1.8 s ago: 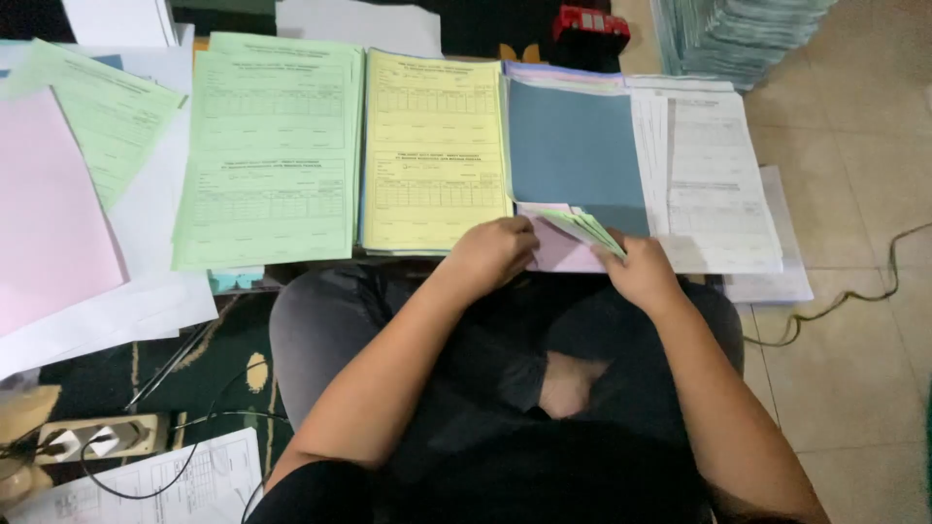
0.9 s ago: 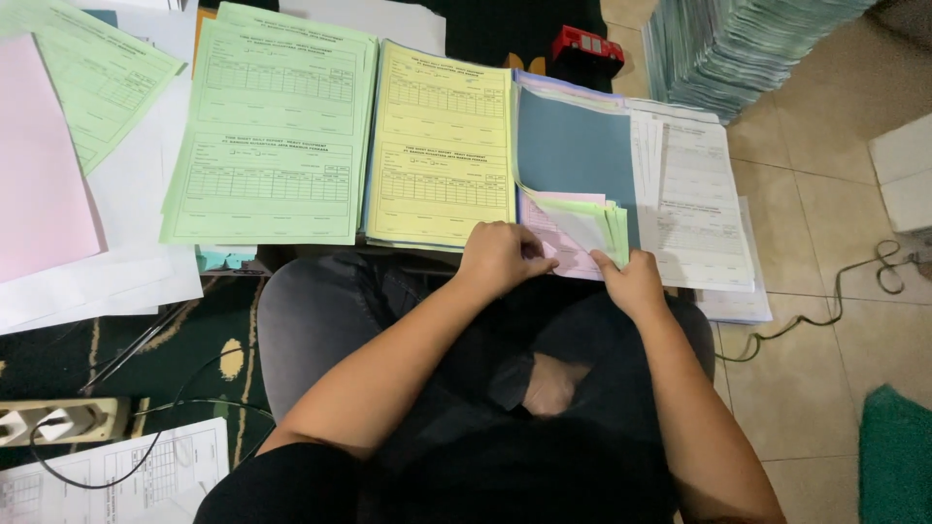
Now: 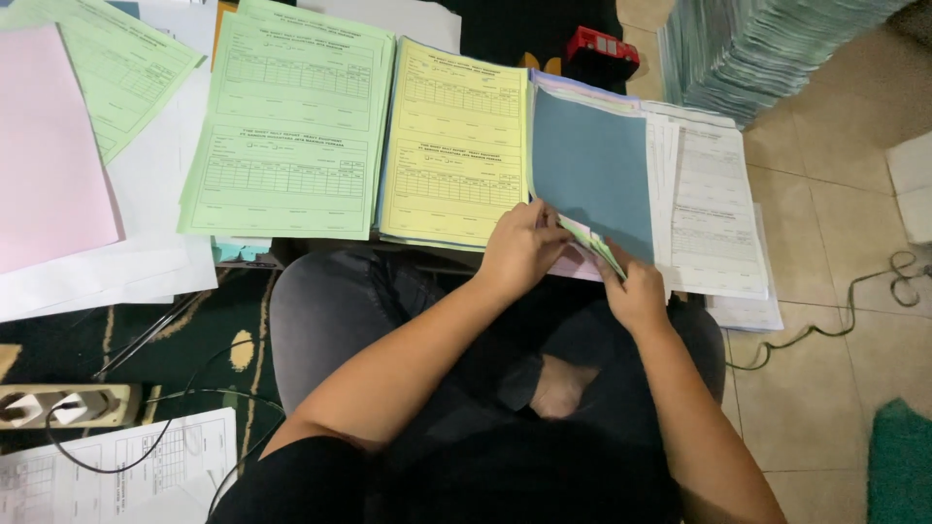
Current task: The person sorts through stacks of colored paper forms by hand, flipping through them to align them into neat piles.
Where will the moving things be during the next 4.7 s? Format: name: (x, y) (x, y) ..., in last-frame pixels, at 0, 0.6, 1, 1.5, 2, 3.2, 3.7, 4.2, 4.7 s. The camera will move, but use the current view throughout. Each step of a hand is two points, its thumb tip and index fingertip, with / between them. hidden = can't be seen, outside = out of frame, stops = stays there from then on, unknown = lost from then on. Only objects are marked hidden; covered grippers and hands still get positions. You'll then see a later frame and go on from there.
bundle of colored forms with blue cover sheet: (594, 175) (524, 59) (474, 135) (473, 137) (364, 20) (315, 94) (318, 95) (364, 114) (902, 201)
left hand: (564, 243)/(567, 241) (406, 242)/(397, 213) (404, 242)/(395, 221) (404, 204)/(398, 209) (241, 215)/(234, 185) (224, 191)/(190, 167) (217, 183)/(181, 152) (278, 170)/(228, 128) (708, 307)/(710, 292)
right hand: (603, 254)/(609, 253) (563, 155)/(557, 133) (474, 223)/(462, 201) (454, 227)/(455, 199) (410, 87)/(399, 74) (299, 180)/(315, 170) (300, 183)/(313, 174) (359, 174)/(369, 175) (923, 224)/outside

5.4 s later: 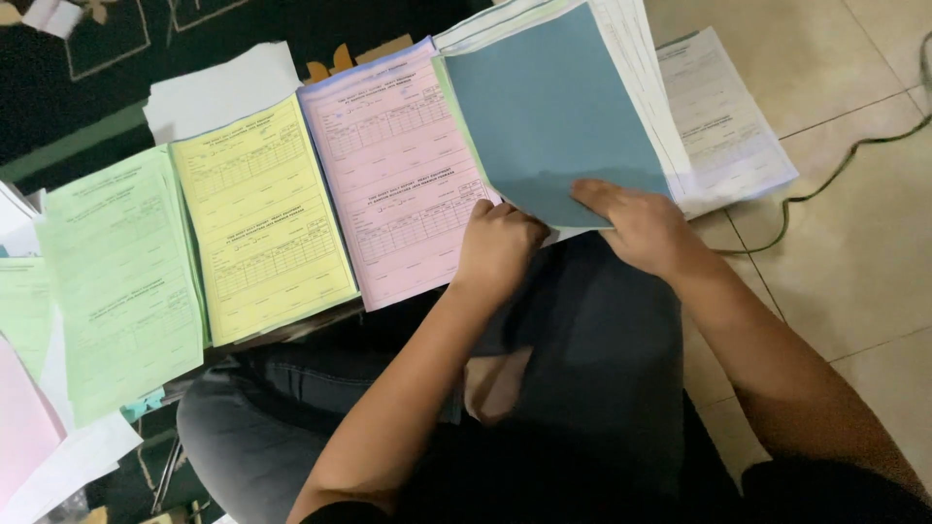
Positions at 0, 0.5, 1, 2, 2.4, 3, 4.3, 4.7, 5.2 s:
bundle of colored forms with blue cover sheet: (561, 116) (501, 75) (364, 173) (241, 202) (251, 204) (157, 191) (603, 79) (576, 109) (596, 109)
left hand: (540, 233)/(538, 236) (422, 291)/(412, 249) (390, 275)/(381, 281) (308, 301)/(296, 298) (297, 305)/(290, 305) (157, 375)/(125, 346) (580, 269)/(573, 245) (570, 243)/(576, 236) (601, 223)/(593, 234)
right hand: (597, 212)/(573, 190) (569, 127)/(544, 102) (431, 270)/(445, 256) (308, 278)/(320, 266) (320, 275)/(339, 271) (209, 211)/(214, 197) (597, 104)/(549, 54) (639, 208)/(608, 192) (633, 218)/(621, 192)

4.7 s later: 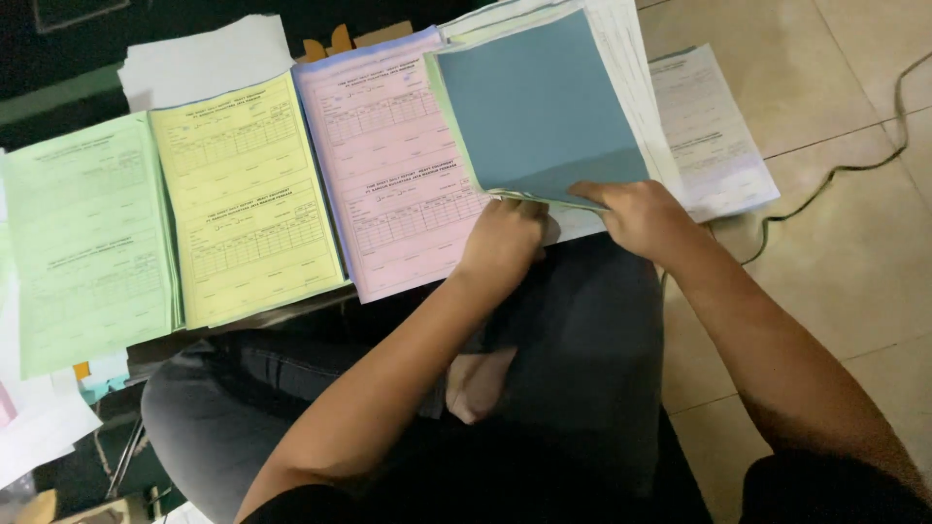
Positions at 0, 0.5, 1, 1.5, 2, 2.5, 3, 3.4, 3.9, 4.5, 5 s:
bundle of colored forms with blue cover sheet: (546, 105) (562, 104) (378, 87) (377, 138) (392, 148) (386, 155) (157, 144) (234, 177) (221, 191) (259, 170) (265, 164)
left hand: (533, 234)/(539, 228) (560, 215)/(552, 225) (411, 273)/(395, 253) (413, 264)/(403, 246) (406, 258)/(408, 254) (338, 261)/(336, 252) (268, 298)/(253, 291) (251, 284)/(252, 289) (246, 289)/(249, 295) (206, 284)/(203, 265) (246, 265)/(223, 255)
right hand: (602, 206)/(573, 188) (594, 214)/(584, 188) (471, 159)/(442, 140) (433, 229)/(437, 224) (462, 239)/(443, 216) (506, 218)/(513, 197) (277, 220)/(246, 199) (302, 264)/(299, 248) (293, 293)/(300, 258) (319, 246)/(339, 248) (324, 242)/(344, 244)

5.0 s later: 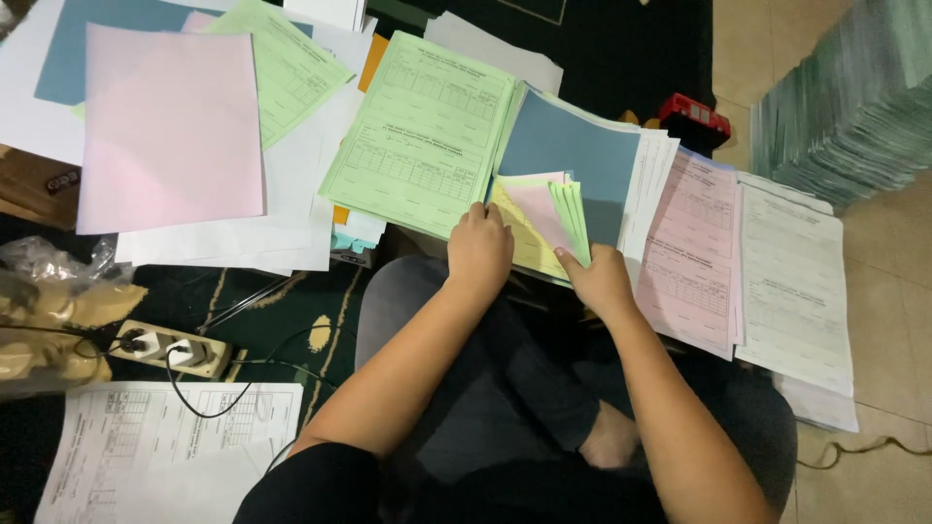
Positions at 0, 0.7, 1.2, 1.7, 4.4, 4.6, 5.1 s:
bundle of colored forms with blue cover sheet: (575, 178) (579, 191) (583, 95) (457, 109) outside (869, 297) (806, 294)
left hand: (506, 231)/(489, 211) (506, 217)/(487, 170) (382, 200)/(374, 161) (367, 203)/(372, 176) (765, 412)/(774, 371) (717, 386)/(728, 362) (767, 368)/(767, 370)
right hand: (567, 255)/(572, 265) (546, 265)/(553, 261) (608, 134)/(612, 125) (429, 172)/(433, 171) outside (863, 340)/(854, 324) (791, 382)/(787, 358)

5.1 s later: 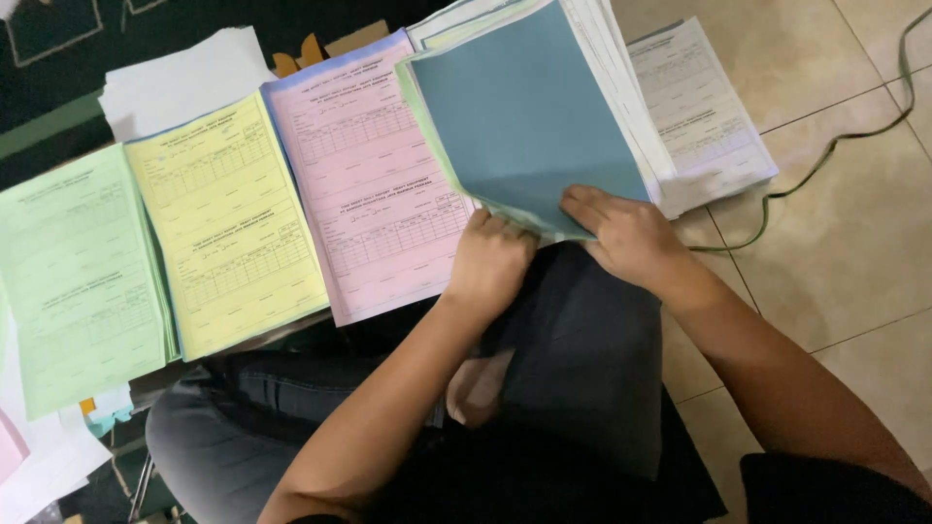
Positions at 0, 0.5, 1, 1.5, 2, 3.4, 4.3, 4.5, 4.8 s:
bundle of colored forms with blue cover sheet: (532, 116) (454, 92) (403, 163) (199, 199) (236, 209) outside (85, 256) (126, 204) (548, 103)
left hand: (529, 240)/(531, 241) (391, 333)/(372, 281) (351, 298)/(352, 288) (287, 323)/(268, 307) (282, 322)/(258, 307) (128, 380)/(108, 353) (35, 393)/outside (292, 423)/(278, 396) (519, 285)/(512, 288)
right hand: (576, 226)/(560, 201) (553, 165)/(516, 120) (472, 254)/(474, 232) (288, 258)/(266, 244) (305, 286)/(300, 269) (101, 244)/(59, 228) (123, 299)/(139, 296) (236, 179)/(251, 173) (695, 37)/(732, 20)

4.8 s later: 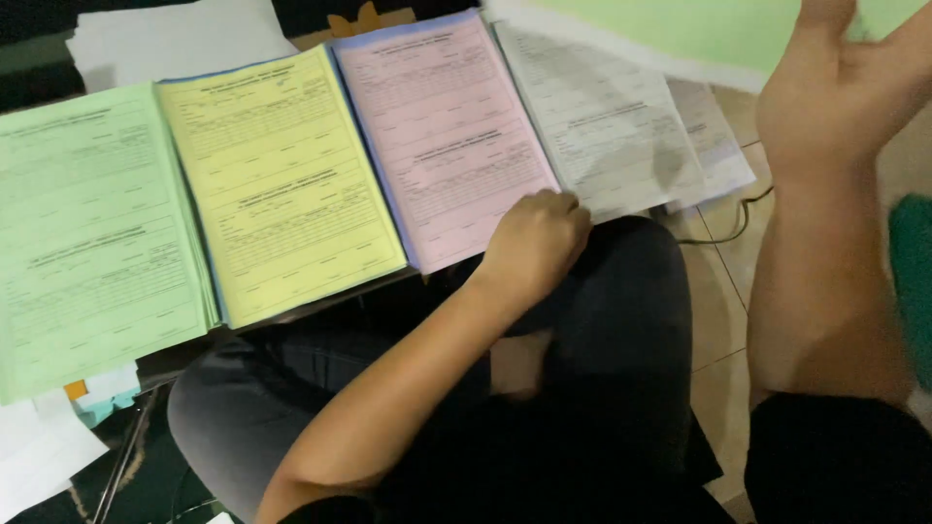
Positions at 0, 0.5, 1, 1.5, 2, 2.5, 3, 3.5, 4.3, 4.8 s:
bundle of colored forms with blue cover sheet: (684, 32) (610, 97) (632, 97) (620, 104) (603, 96) (445, 116) (469, 28) (257, 148) (65, 186) (234, 110)
left hand: (585, 225)/(574, 231) (585, 216)/(588, 225) (609, 228)/(604, 209) (577, 229)/(577, 224) (585, 215)/(589, 202) (450, 248)/(440, 248) (327, 257)/(293, 223) (299, 265)/(287, 274) (67, 343)/(65, 338) (368, 259)/(358, 224)
right hand: outside (658, 187)/(631, 171) (668, 191)/(638, 179) (655, 196)/(635, 184) (664, 200)/(635, 172) (522, 195)/(487, 187) (545, 59)/(557, 46) (323, 246)/(320, 222) (136, 273)/(136, 268) (367, 86)/(372, 77)

